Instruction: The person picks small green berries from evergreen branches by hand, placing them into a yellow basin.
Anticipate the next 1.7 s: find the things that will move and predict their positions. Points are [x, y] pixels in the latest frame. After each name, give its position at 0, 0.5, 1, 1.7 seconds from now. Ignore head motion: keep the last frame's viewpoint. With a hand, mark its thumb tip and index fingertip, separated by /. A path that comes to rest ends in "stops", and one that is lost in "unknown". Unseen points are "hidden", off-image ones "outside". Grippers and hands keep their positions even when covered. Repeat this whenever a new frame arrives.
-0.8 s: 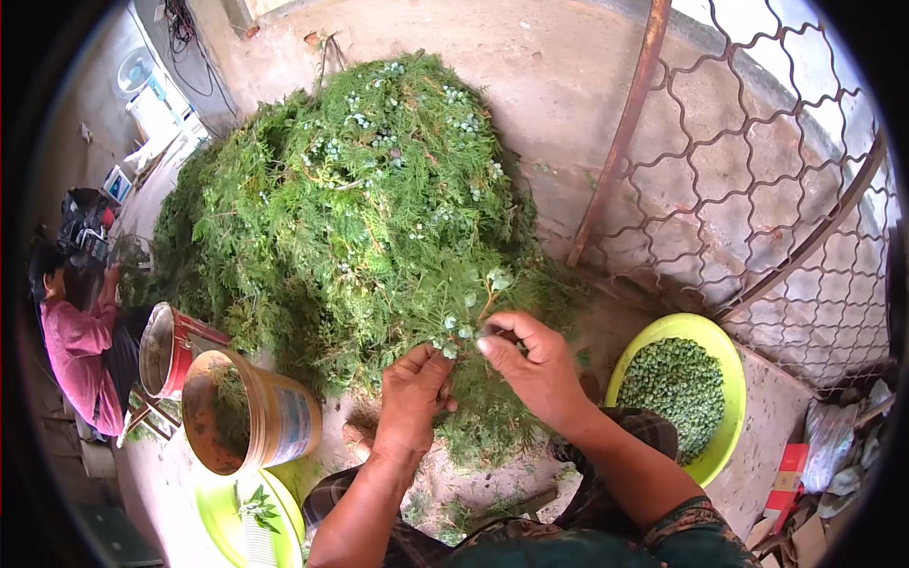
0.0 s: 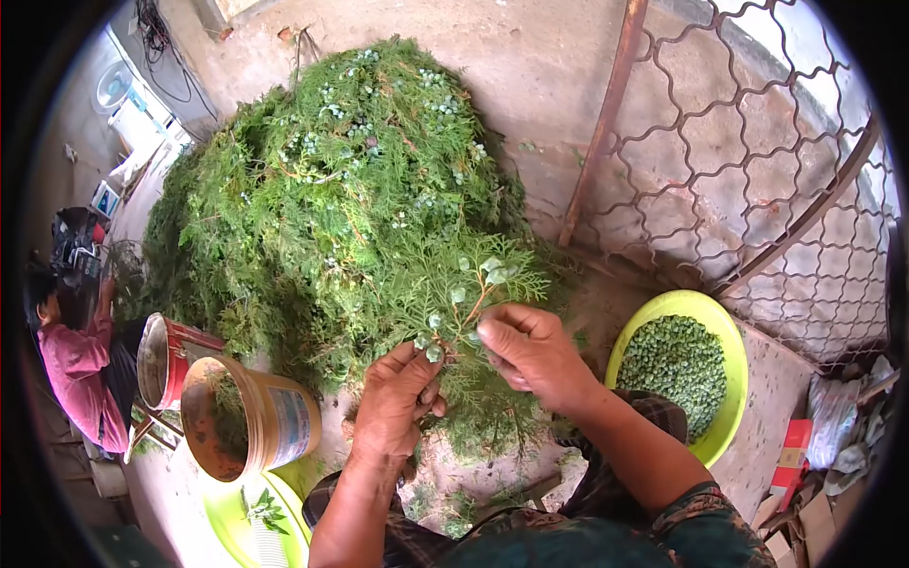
evergreen sprig with green berries: [460, 305] [454, 311] [481, 315] [484, 321]
left hand: [434, 348]/[435, 361] [437, 349]/[442, 355] [465, 350]/[466, 350] [449, 353]/[450, 353]
right hand: [487, 325]/[481, 338] [698, 264]/[693, 276] [506, 385]/[517, 359] [518, 341]/[516, 343]

